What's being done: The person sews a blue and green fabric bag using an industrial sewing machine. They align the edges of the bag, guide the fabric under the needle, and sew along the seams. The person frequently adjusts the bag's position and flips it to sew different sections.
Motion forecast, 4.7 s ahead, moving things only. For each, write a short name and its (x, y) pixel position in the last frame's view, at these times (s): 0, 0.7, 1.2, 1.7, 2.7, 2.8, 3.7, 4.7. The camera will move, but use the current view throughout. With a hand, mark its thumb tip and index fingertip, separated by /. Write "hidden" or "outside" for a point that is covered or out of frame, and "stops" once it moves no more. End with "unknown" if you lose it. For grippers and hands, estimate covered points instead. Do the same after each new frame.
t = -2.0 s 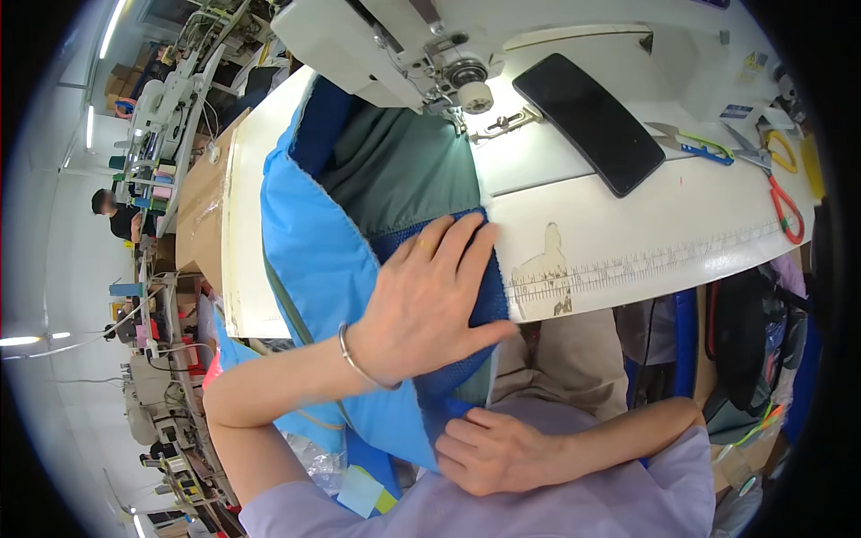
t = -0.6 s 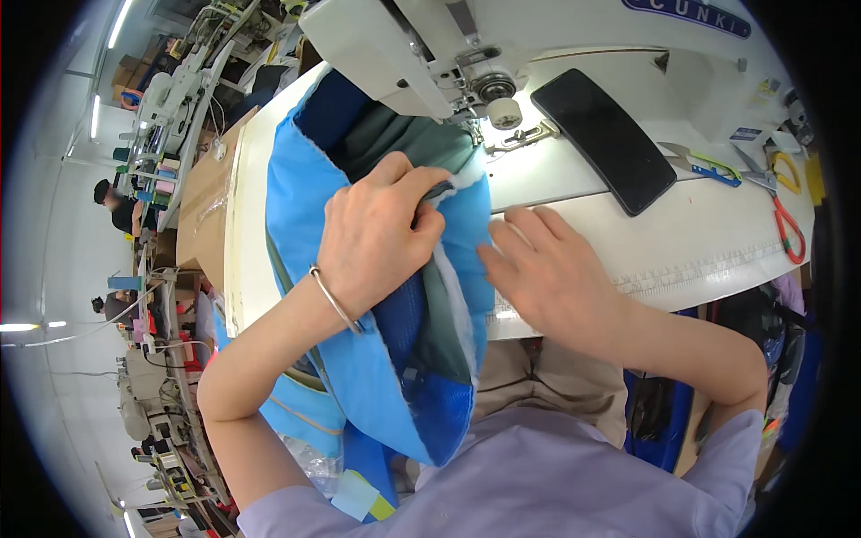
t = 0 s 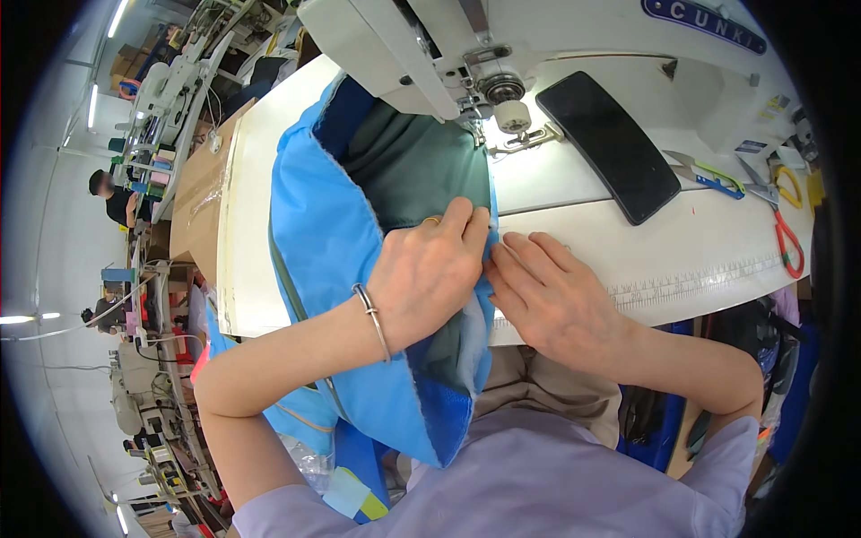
blue and green fabric bag: (377, 256) (382, 253) (382, 243) (382, 231) (384, 225) (384, 240) (394, 246) (392, 254)
left hand: (461, 254)/(479, 213) (486, 229)/(489, 213) (475, 251)/(492, 219) (471, 238)/(492, 209) (401, 280)/(419, 279) (386, 336)/(404, 336) (358, 254)/(373, 224) (436, 348)/(477, 290)
right hand: (515, 295)/(509, 268) (520, 303)/(504, 269) (524, 303)/(513, 276) (533, 291)/(523, 266) (478, 375)/(464, 339) (469, 429)/(452, 395) (478, 405)/(474, 392) (480, 418)/(476, 404)

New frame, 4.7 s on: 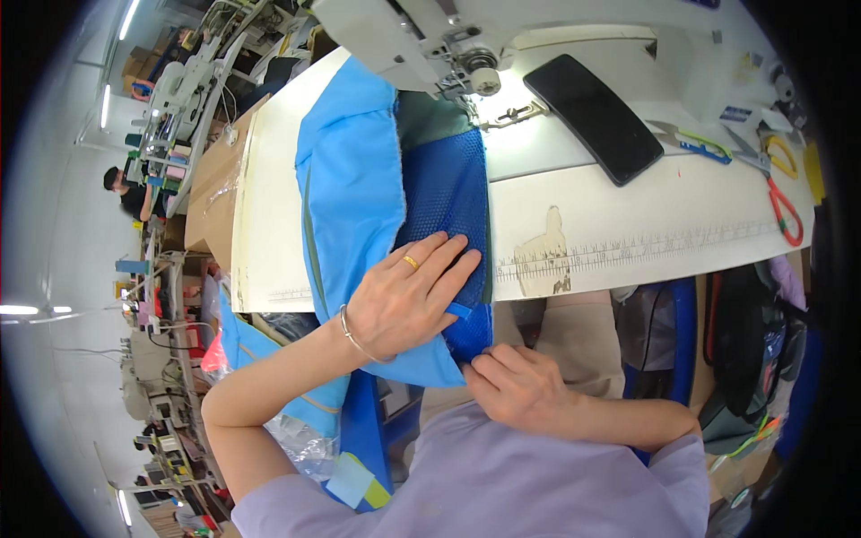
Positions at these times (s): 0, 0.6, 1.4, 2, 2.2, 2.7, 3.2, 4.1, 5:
blue and green fabric bag: (396, 222) (401, 205) (391, 182) (396, 194) (399, 193) (397, 169) (390, 137) (389, 149) (395, 168)
left hand: (437, 314)/(474, 252) (470, 318)/(494, 254) (446, 263)/(467, 228) (462, 267)/(476, 238) (466, 267)/(486, 238) (469, 231)/(484, 201) (465, 182)/(481, 155) (447, 169)/(450, 158) (454, 162)/(467, 141)
right hand: (480, 386)/(477, 371) (495, 381)/(490, 371) (487, 353)/(483, 325) (488, 352)/(485, 325) (492, 352)/(488, 326) (516, 311)/(506, 287) (502, 253)/(502, 233) (506, 256)/(495, 235) (503, 248)/(499, 236)

